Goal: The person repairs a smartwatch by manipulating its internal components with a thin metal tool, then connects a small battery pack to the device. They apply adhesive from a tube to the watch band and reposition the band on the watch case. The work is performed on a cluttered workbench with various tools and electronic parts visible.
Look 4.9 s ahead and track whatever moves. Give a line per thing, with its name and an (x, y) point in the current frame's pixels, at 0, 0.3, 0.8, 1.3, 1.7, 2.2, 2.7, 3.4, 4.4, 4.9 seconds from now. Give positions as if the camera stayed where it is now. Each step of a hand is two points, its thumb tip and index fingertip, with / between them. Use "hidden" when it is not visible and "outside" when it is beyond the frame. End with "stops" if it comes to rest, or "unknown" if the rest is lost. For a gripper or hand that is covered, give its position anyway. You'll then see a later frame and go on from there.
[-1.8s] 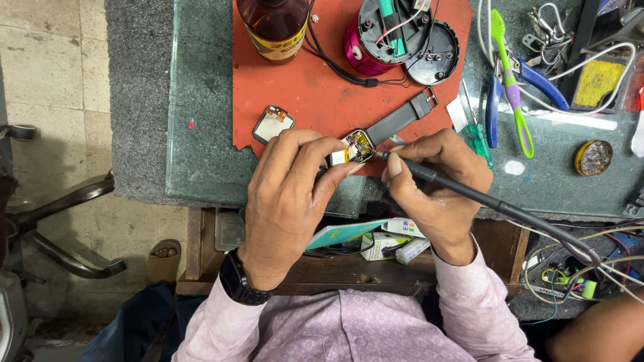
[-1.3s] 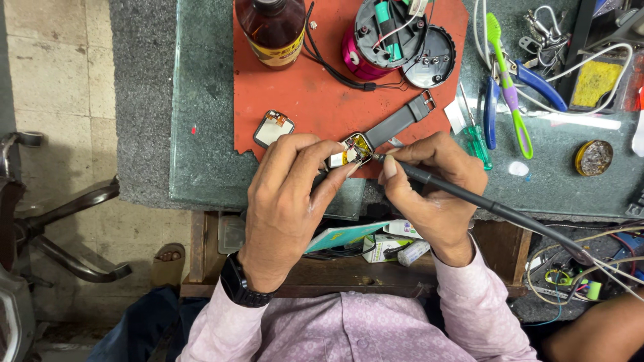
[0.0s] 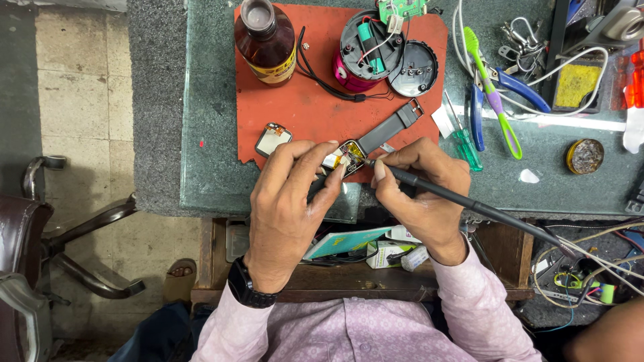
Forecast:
black soldering iron: (466, 202) (461, 206) (460, 211) (464, 213) (457, 213) (452, 212) (450, 214) (437, 231) (594, 253) outside
opened smartwatch with grey strap: (350, 158) (349, 158) (349, 157) (348, 156) (349, 158) (349, 157) (349, 157) (349, 158) (357, 155) (366, 155)
small silver battery with yellow tape: (332, 160) (330, 157) (331, 155) (329, 160) (330, 162) (331, 163) (331, 162) (330, 163) (343, 157) (356, 154)
left hand: (340, 171)/(330, 142) (340, 168)/(331, 138) (337, 167)/(330, 136) (338, 171)/(328, 146) (340, 174)/(330, 149) (341, 174)/(331, 149) (341, 174)/(332, 147) (341, 174)/(330, 148) (359, 178)/(348, 142) (365, 180)/(366, 139)
right hand: (379, 165)/(385, 165) (376, 165)/(387, 167) (376, 169)/(386, 165) (384, 170)/(387, 162) (378, 171)/(380, 159) (376, 170)/(379, 158) (374, 170)/(378, 158) (367, 176)/(374, 167) (578, 171)/(575, 169) (631, 175)/(625, 170)

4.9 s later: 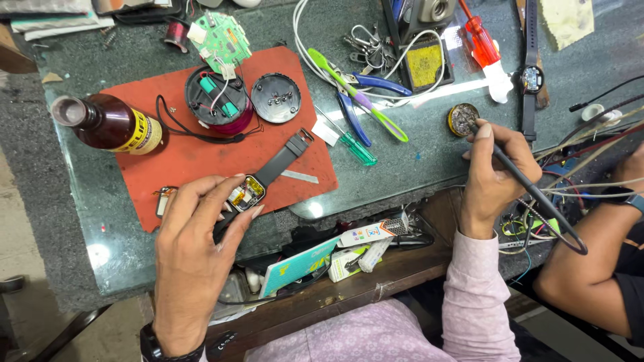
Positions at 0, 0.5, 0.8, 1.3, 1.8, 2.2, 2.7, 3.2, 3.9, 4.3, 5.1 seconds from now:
black soldering iron: (521, 179) (524, 183) (502, 193) (326, 243) (324, 241) (324, 241) (325, 241) (325, 241) (331, 236) (323, 242) (486, 110)
opened smartwatch with grey strap: (245, 193) (242, 195) (246, 195) (252, 204) (255, 203) (255, 204) (256, 202) (255, 202) (255, 202) (255, 202) (247, 193)
small silver battery with yellow tape: (235, 195) (233, 195) (230, 200) (226, 209) hidden hidden hidden hidden hidden hidden (233, 223)
left hand: (255, 215)/(238, 180) (249, 216)/(236, 176) (232, 210)/(227, 180) (231, 214)/(220, 195) (234, 217)/(220, 198) (234, 216)/(220, 199) (233, 216)/(220, 203) (234, 218)/(221, 198) (231, 218)/(218, 198) (229, 218)/(216, 198) (237, 230)/(230, 213)
right hand: (485, 128)/(482, 125) (482, 127)/(478, 125) (484, 145)/(476, 140) (271, 219)/(268, 205) (269, 215)/(266, 202) (266, 217)/(263, 202) (266, 215)/(264, 202) (266, 215)/(267, 205) (270, 212)/(271, 202) (266, 216)/(266, 204) (494, 99)/(470, 89)

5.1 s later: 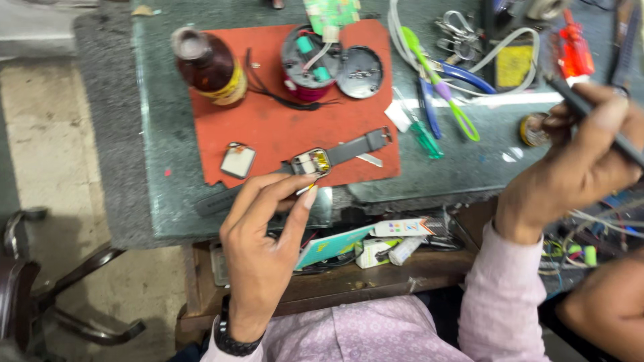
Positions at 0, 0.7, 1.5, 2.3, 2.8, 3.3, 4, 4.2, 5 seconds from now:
small silver battery with yellow tape: (306, 188) (337, 215) (359, 219) (381, 229) hidden hidden hidden hidden hidden
white test leads with alligator clips: (567, 218) (567, 218) (567, 218) outside (523, 289) (476, 264) (520, 244) (453, 262) (464, 215)
left hand: (308, 196)/(305, 177) (341, 224)/(343, 206) (364, 222)/(365, 212) (388, 233)/(386, 225) (416, 325)/(417, 317) (422, 332)/(431, 329) (391, 308)/(395, 304) (422, 332)/(425, 334) (387, 302)/(390, 295)
right hand: (615, 112)/(583, 97) (529, 86)/(538, 82) (378, 213)/(384, 215) outside (501, 306)/(481, 302) (619, 248)/(585, 265) (626, 250)/(589, 271) (566, 243)/(533, 272) (480, 316)/(448, 296)

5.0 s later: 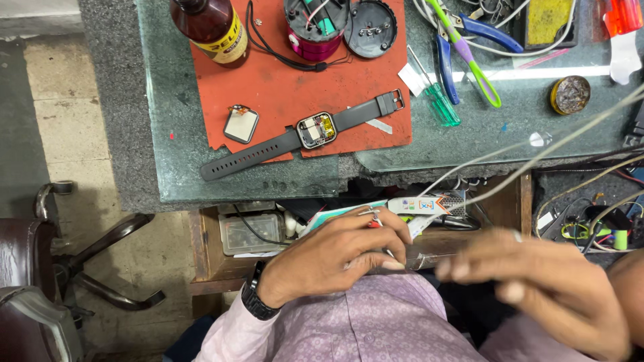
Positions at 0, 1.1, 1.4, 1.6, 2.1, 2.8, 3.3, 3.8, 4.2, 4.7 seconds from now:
small silver battery with yellow tape: hidden hidden (374, 188) (369, 185) (371, 189) (371, 189) (368, 183) (364, 168) stops
white test leads with alligator clips: (483, 186) (542, 204) (521, 191) (518, 196) (513, 185) (512, 183) (510, 184) (559, 157) (541, 167) (560, 166)
left hand: (391, 268)/(395, 261) (372, 218)/(380, 210) (360, 188)/(371, 176) (368, 192)/(372, 180) (381, 193)/(379, 182) (383, 192)/(380, 180) (377, 188)/(378, 176) (372, 170)/(374, 162) (373, 169)/(374, 158) (377, 169)/(379, 158)
right hand: (490, 284)/(457, 263) (444, 184)/(445, 176) (404, 198)/(410, 180) (398, 195)/(400, 179) (399, 196)/(401, 187) (395, 195)/(401, 188) (401, 187)/(400, 170) (467, 175)/(455, 155) (489, 151)/(507, 124) (465, 161)/(472, 154)

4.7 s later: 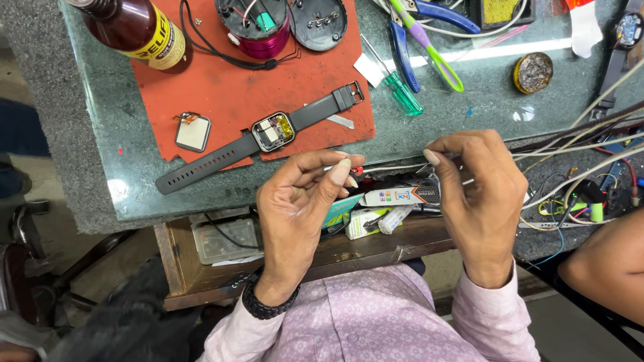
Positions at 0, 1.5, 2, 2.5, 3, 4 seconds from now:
small silver battery with yellow tape: (332, 168) (360, 181) (361, 184) (360, 185) (371, 166) (399, 150)
white test leads with alligator clips: (518, 155) (518, 159) (513, 160) (510, 160) (521, 156) (538, 172)
left hand: (342, 170)/(344, 158) (364, 187)/(368, 170) (369, 189)/(370, 172) (368, 192)/(370, 174) (375, 174)/(380, 153) (365, 173)/(367, 155)
right hand: (433, 152)/(438, 145) (404, 175)/(399, 155) (403, 175)/(401, 160) (401, 178)/(401, 165) (413, 159)/(409, 141) (594, 91)/(611, 69)

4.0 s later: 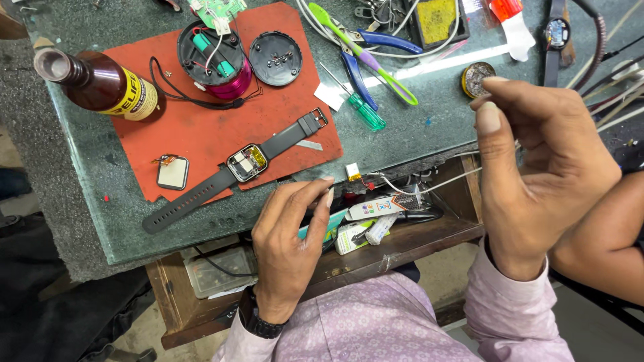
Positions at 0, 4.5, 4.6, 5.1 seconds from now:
opened smartwatch with grey strap: (247, 163) (247, 163) (247, 163) (222, 161)
square watch display module: (172, 172) (172, 172) (172, 172) (136, 165)
left hand: (327, 197)/(325, 181) (214, 214)/(194, 200) (184, 203)/(154, 182) (150, 179)/(93, 138)

